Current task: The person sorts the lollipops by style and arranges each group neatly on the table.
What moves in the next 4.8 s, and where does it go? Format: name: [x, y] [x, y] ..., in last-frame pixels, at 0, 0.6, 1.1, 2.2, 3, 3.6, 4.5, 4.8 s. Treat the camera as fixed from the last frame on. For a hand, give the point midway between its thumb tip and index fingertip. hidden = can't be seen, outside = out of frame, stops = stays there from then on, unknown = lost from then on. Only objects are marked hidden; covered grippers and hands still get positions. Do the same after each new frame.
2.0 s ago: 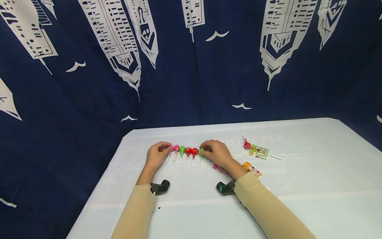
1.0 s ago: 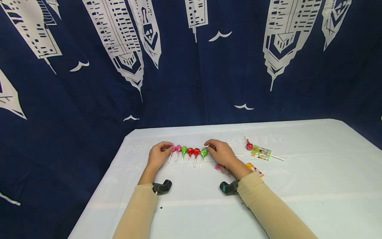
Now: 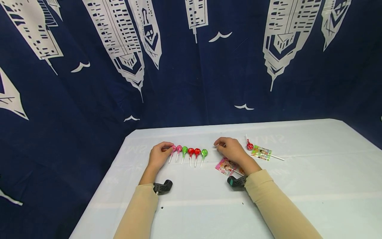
red round lollipop: [250, 146] hidden hidden [251, 145] [242, 139] [236, 141] [226, 147] [224, 148]
right hand: [220, 146] [227, 140] [240, 139] [251, 147] [244, 141] [239, 143] [229, 147] [227, 148]

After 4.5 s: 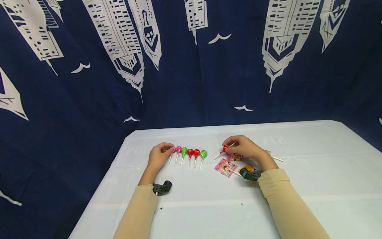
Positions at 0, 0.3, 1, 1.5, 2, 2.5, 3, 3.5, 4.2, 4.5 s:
red round lollipop: [226, 148] [224, 149] [217, 151] [215, 153] [212, 154] stops
right hand: [229, 148] [226, 149] [220, 152] [218, 153] [216, 153] [214, 152] [213, 153] [213, 151] [216, 145] [218, 141]

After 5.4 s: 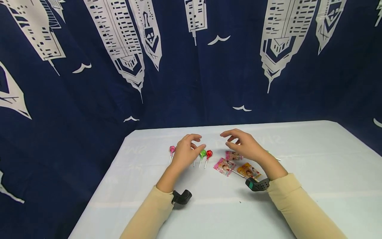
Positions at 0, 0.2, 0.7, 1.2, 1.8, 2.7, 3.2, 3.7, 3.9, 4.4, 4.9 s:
flat lollipop in pink wrapper: [224, 167] [224, 167] [224, 167] [226, 167] [225, 166] [226, 168] [225, 168] [225, 169] [227, 172] stops
left hand: [207, 142] [214, 147] [229, 161] [229, 166] [229, 167] [228, 169] [225, 168] [228, 169] [229, 172] [229, 174] [230, 175]
right hand: [228, 140] [233, 143] [244, 157] [247, 166] [247, 171] stops

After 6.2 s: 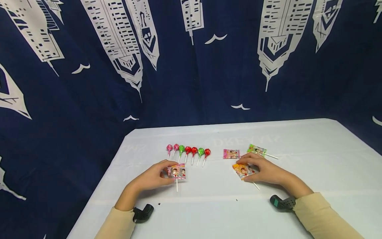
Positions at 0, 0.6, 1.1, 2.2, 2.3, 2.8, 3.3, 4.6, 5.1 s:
flat lollipop in pink wrapper: [177, 171] [166, 172] [163, 173] stops
flat lollipop in orange wrapper: [244, 171] [244, 171] [243, 170] [241, 169] [239, 168] [214, 169] [190, 174] [175, 175] [177, 176]
left hand: [181, 173] [170, 173] [166, 175] stops
right hand: [243, 171] [243, 171] [243, 171] [239, 170] [237, 170] [213, 171] [189, 176] [174, 173] [192, 159]

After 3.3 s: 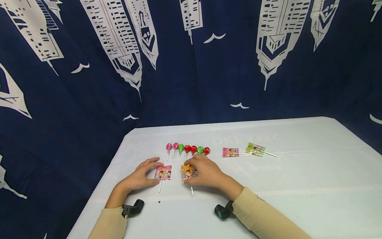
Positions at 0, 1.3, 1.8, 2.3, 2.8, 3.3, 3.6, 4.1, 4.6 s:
flat lollipop in orange wrapper: [190, 173] [175, 174] stops
right hand: [189, 175] [174, 172] [192, 158] [221, 145] [239, 144] [237, 150] [233, 152] stops

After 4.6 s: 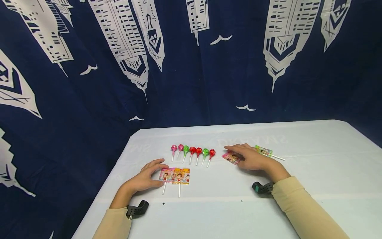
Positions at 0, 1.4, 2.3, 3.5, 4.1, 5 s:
flat lollipop in pink wrapper: [232, 157] [227, 156] [203, 169] [193, 175] stops
right hand: [236, 155] [228, 157] [204, 172] [196, 176] [199, 171] [235, 147]

